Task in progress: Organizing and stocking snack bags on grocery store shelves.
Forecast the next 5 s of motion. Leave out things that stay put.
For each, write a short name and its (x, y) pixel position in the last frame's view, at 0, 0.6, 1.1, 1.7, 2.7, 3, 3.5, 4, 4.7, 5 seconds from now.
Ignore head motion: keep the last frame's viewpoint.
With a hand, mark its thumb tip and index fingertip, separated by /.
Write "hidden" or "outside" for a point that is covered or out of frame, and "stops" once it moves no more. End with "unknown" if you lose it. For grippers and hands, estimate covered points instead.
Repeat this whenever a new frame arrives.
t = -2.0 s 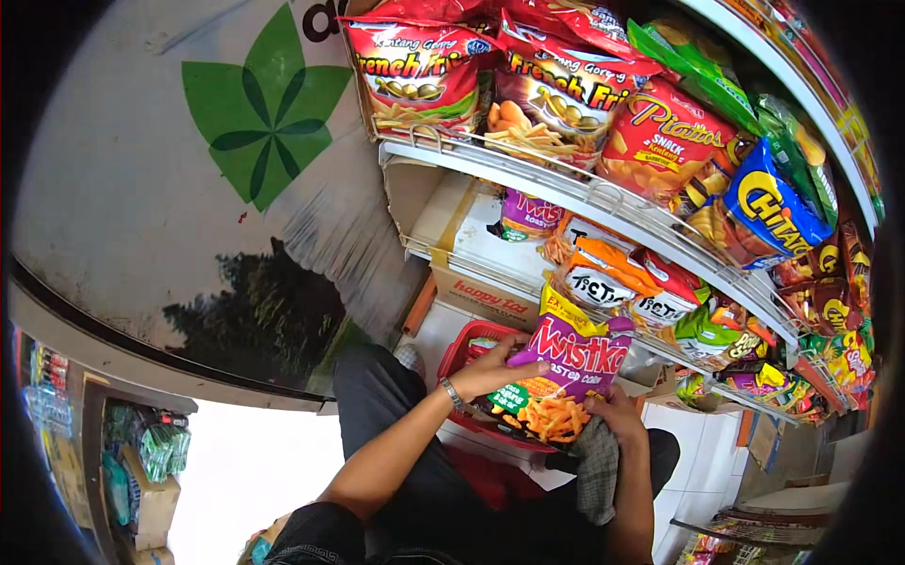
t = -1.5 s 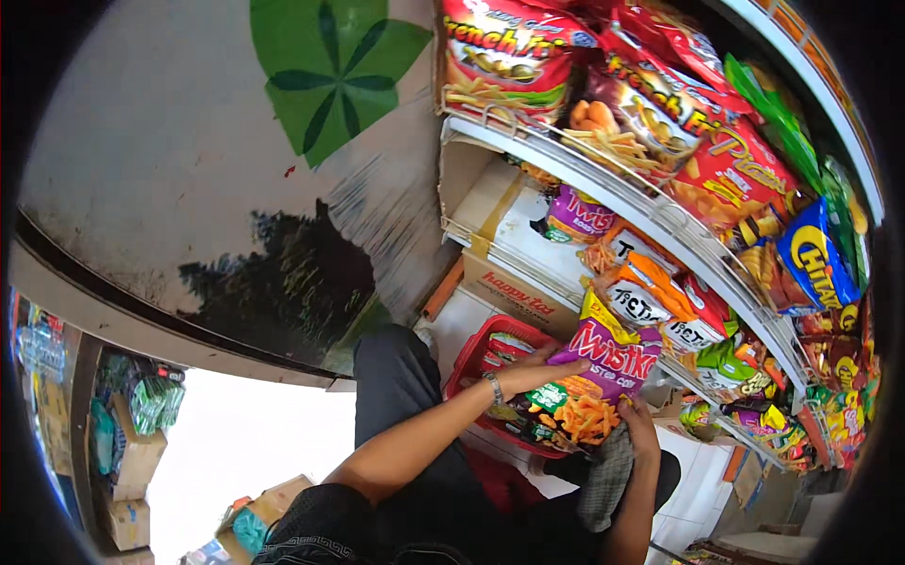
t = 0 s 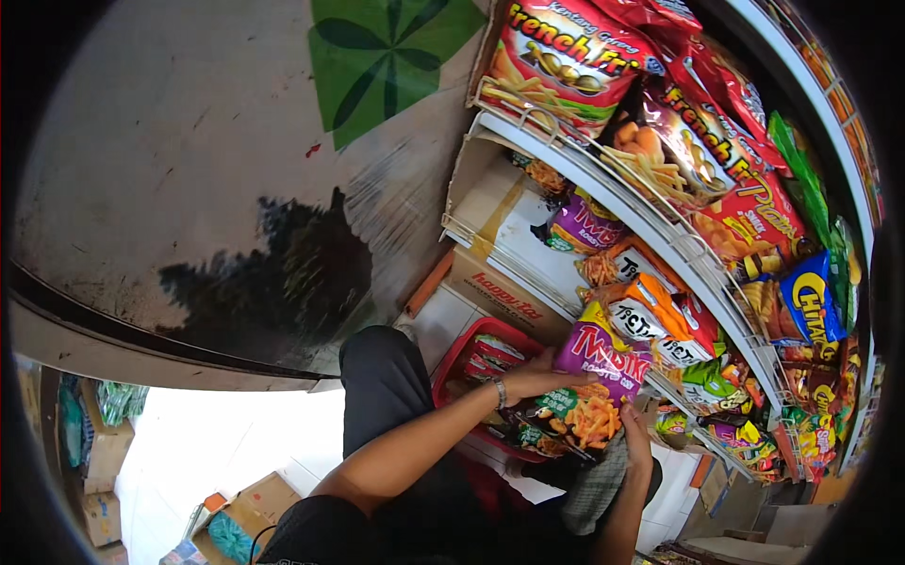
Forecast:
purple Twistko snack bag: (595, 379) (577, 382) (578, 380) (573, 383) (574, 402) (570, 404) (571, 403) (541, 399) (557, 385) (555, 367)
gray checkered cloth: (597, 483) (583, 478) (585, 483) (630, 400) (623, 391) (626, 407) (624, 387) (586, 376) (606, 383) (550, 410)
left hand: (591, 381)/(584, 364) (566, 385)/(564, 364) (570, 382)/(568, 363) (572, 395)/(568, 364) (562, 425)/(573, 376) (560, 426)/(577, 367) (558, 425)/(571, 378) (542, 417)/(561, 369) (555, 360)/(545, 350) (540, 342)/(536, 346)
right hand: (622, 404)/(608, 400) (588, 425)/(595, 400) (591, 424)/(594, 401) (623, 409)/(644, 394) (624, 384)/(639, 376) (623, 400)/(646, 386) (625, 381)/(639, 373) (572, 398)/(589, 376) (604, 386)/(625, 373) (530, 416)/(542, 395)

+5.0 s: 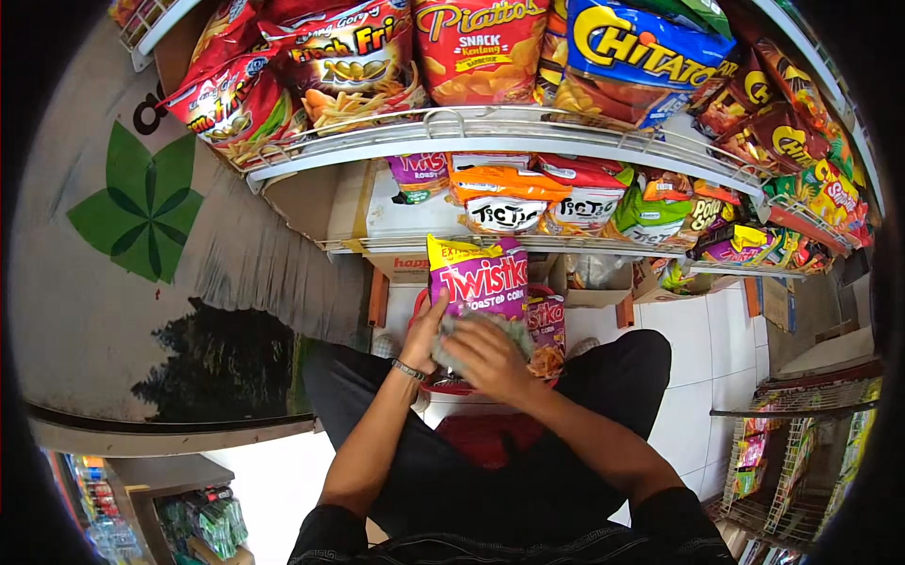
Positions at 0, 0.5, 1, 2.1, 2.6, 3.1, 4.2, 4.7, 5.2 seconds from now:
purple Twistko snack bag: (478, 299) (478, 290) (470, 306) (477, 318) (452, 302) (467, 305) (453, 345) (477, 333) (462, 314)
gray checkered cloth: (474, 343) (471, 329) (527, 305) (536, 278) (527, 352) (514, 345) (478, 306) (540, 284) (547, 289)
left hand: (440, 289)/(455, 291) (444, 291)/(456, 289) (432, 284)/(448, 287) (461, 313)/(449, 296) (420, 296)/(431, 289) (434, 294)/(437, 289) (447, 314)/(469, 317) (448, 311)/(480, 317) (431, 296)/(463, 289)
right hand: (461, 358)/(450, 336) (464, 352)/(454, 322) (521, 305)/(527, 282) (533, 275)/(540, 254) (514, 327)/(508, 319) (511, 303)/(499, 300) (472, 332)/(473, 292) (539, 276)/(539, 268) (546, 292)/(554, 272)

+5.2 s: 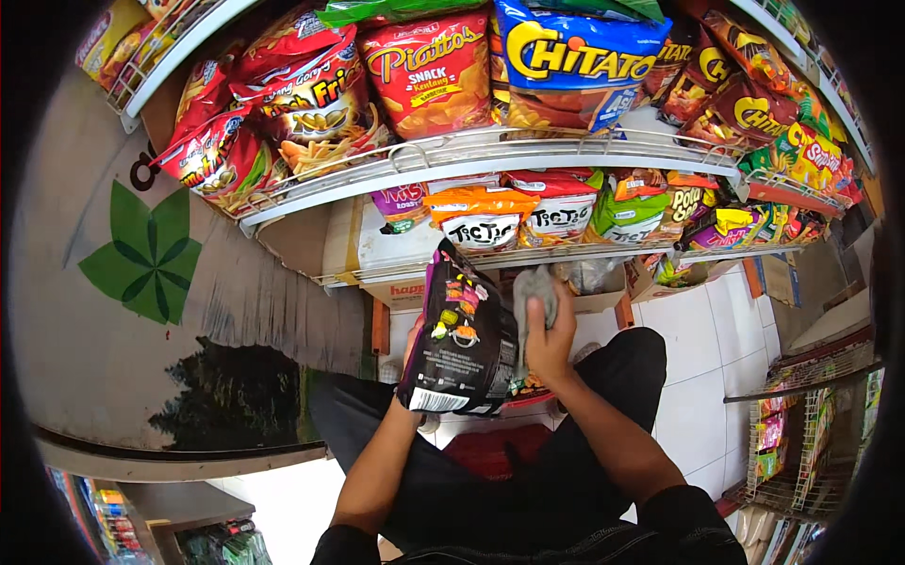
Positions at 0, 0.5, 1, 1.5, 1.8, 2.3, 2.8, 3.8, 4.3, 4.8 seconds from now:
purple Twistko snack bag: (457, 332) (435, 316) (442, 326) (466, 333) (462, 332) (458, 327) (473, 343) (482, 319) (510, 340) (499, 338)
gray checkered cloth: (533, 299) (457, 378) (513, 328) (527, 313) (492, 315) (534, 307) (515, 299) (513, 362) (546, 327) (582, 285)
left hand: (425, 317)/(455, 309) (418, 313)/(449, 302) (409, 320)/(438, 311) (445, 336)/(448, 317) (441, 349)/(451, 333) (433, 351)/(444, 329) (470, 376)/(469, 342) (489, 357)/(450, 301) (466, 341)/(433, 297) (474, 334)/(459, 311)
right hand: (531, 303)/(539, 282) (450, 406)/(428, 396) (508, 318)/(507, 305) (522, 310)/(528, 298) (488, 336)/(496, 302) (539, 292)/(540, 279) (504, 308)/(519, 283) (523, 314)/(519, 308) (533, 310)/(505, 311) (562, 286)/(553, 276)

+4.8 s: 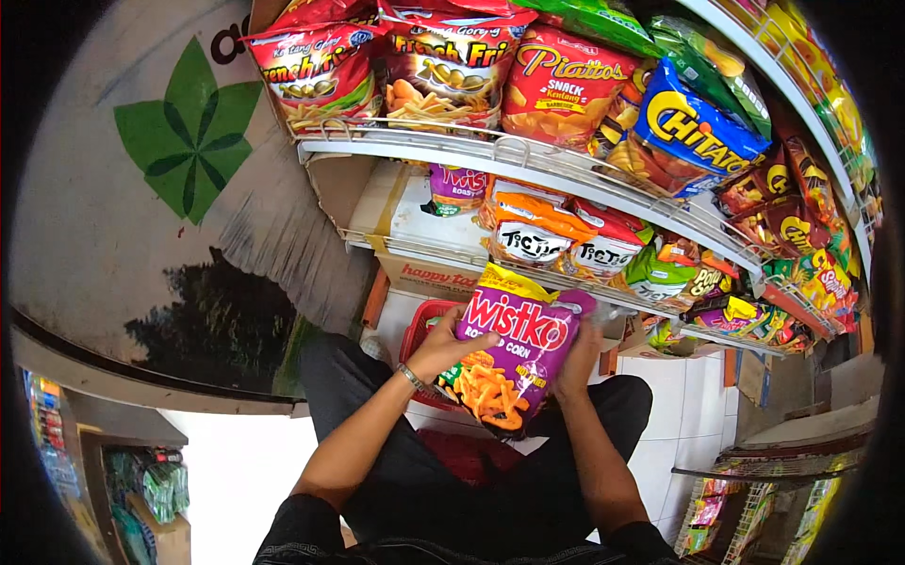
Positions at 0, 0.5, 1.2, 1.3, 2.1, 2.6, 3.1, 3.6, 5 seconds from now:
purple Twistko snack bag: (512, 347) (463, 297) (473, 317) (461, 307) (391, 185) (398, 181) (422, 197) hidden hidden
gray checkered cloth: (601, 322) (518, 349) (510, 367) (507, 359) (516, 352) (508, 354) (501, 350) (494, 343) (526, 352)
left hand: (493, 337)/(479, 310) (459, 299)/(434, 273) (455, 337)/(440, 285) (443, 330)/(432, 287) (388, 194)/(368, 181) (386, 173)/(361, 157) (394, 173)/(376, 167) (404, 161)/(411, 160) (398, 171)/(375, 169)
right hand: (584, 317)/(576, 305) (511, 354)/(521, 328) (495, 355)/(502, 332) (490, 353)/(500, 326) (507, 339)/(521, 312) (498, 344)/(511, 318) (486, 350)/(500, 323) (480, 344)/(491, 318) (507, 342)/(512, 323)

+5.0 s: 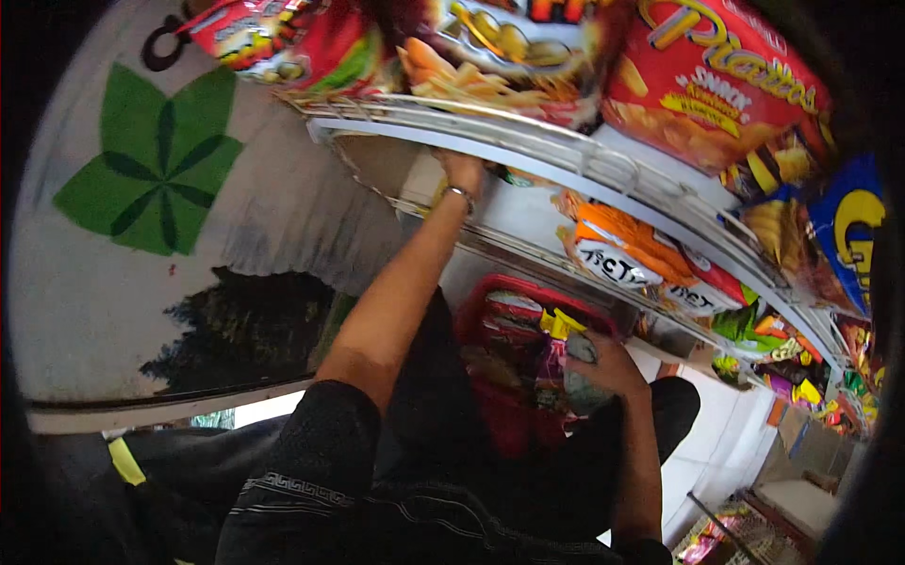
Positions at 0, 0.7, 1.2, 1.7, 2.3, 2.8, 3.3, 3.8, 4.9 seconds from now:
purple Twistko snack bag: (559, 360) (576, 372) (566, 367) (554, 338) (546, 347) (554, 362) (538, 367) (530, 327) (549, 353)
gray checkered cloth: (581, 374) (621, 370) (594, 361) (585, 306) (554, 329) (527, 327) (606, 341) (514, 345) (565, 343)
left hand: (472, 131)/(446, 124) (556, 376)/(549, 348) (572, 378)/(566, 351) (556, 337)/(558, 311) (539, 350)/(549, 306) (539, 364)/(555, 323) (528, 370)/(535, 325) (508, 292)/(522, 292) (538, 318)/(550, 318)
right hand: (562, 362)/(577, 333) (602, 336)/(622, 320) (591, 327)/(612, 313) (573, 315)/(599, 295) (539, 352)/(555, 323) (536, 349)/(548, 325) (609, 337)/(613, 328) (516, 360)/(528, 337) (556, 360)/(576, 337)

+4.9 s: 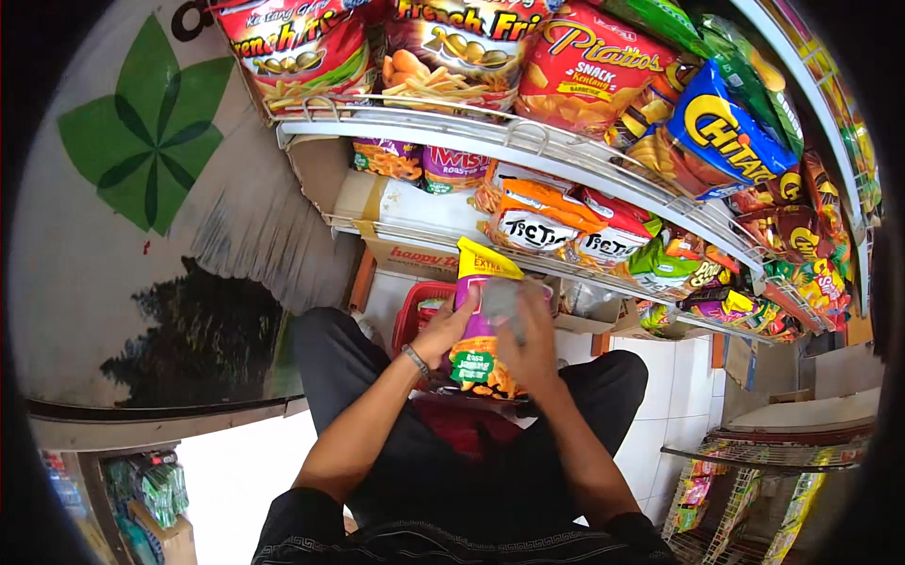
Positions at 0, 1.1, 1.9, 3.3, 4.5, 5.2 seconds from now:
purple Twistko snack bag: (489, 321) (472, 301) (452, 311) (438, 316) (458, 295) (481, 322)
gray checkered cloth: (502, 304) (536, 366) (489, 335) (532, 301) (534, 306) (556, 302)
left hand: (471, 292)/(479, 297) (407, 254)/(445, 255) (429, 285)/(438, 272) (409, 289)/(441, 287) (415, 270)/(450, 266) (465, 342)/(466, 308)
right hand: (499, 322)/(511, 295) (533, 322)/(513, 319) (484, 338)/(495, 307) (530, 303)/(531, 291) (542, 296)/(531, 284) (548, 297)/(562, 283)

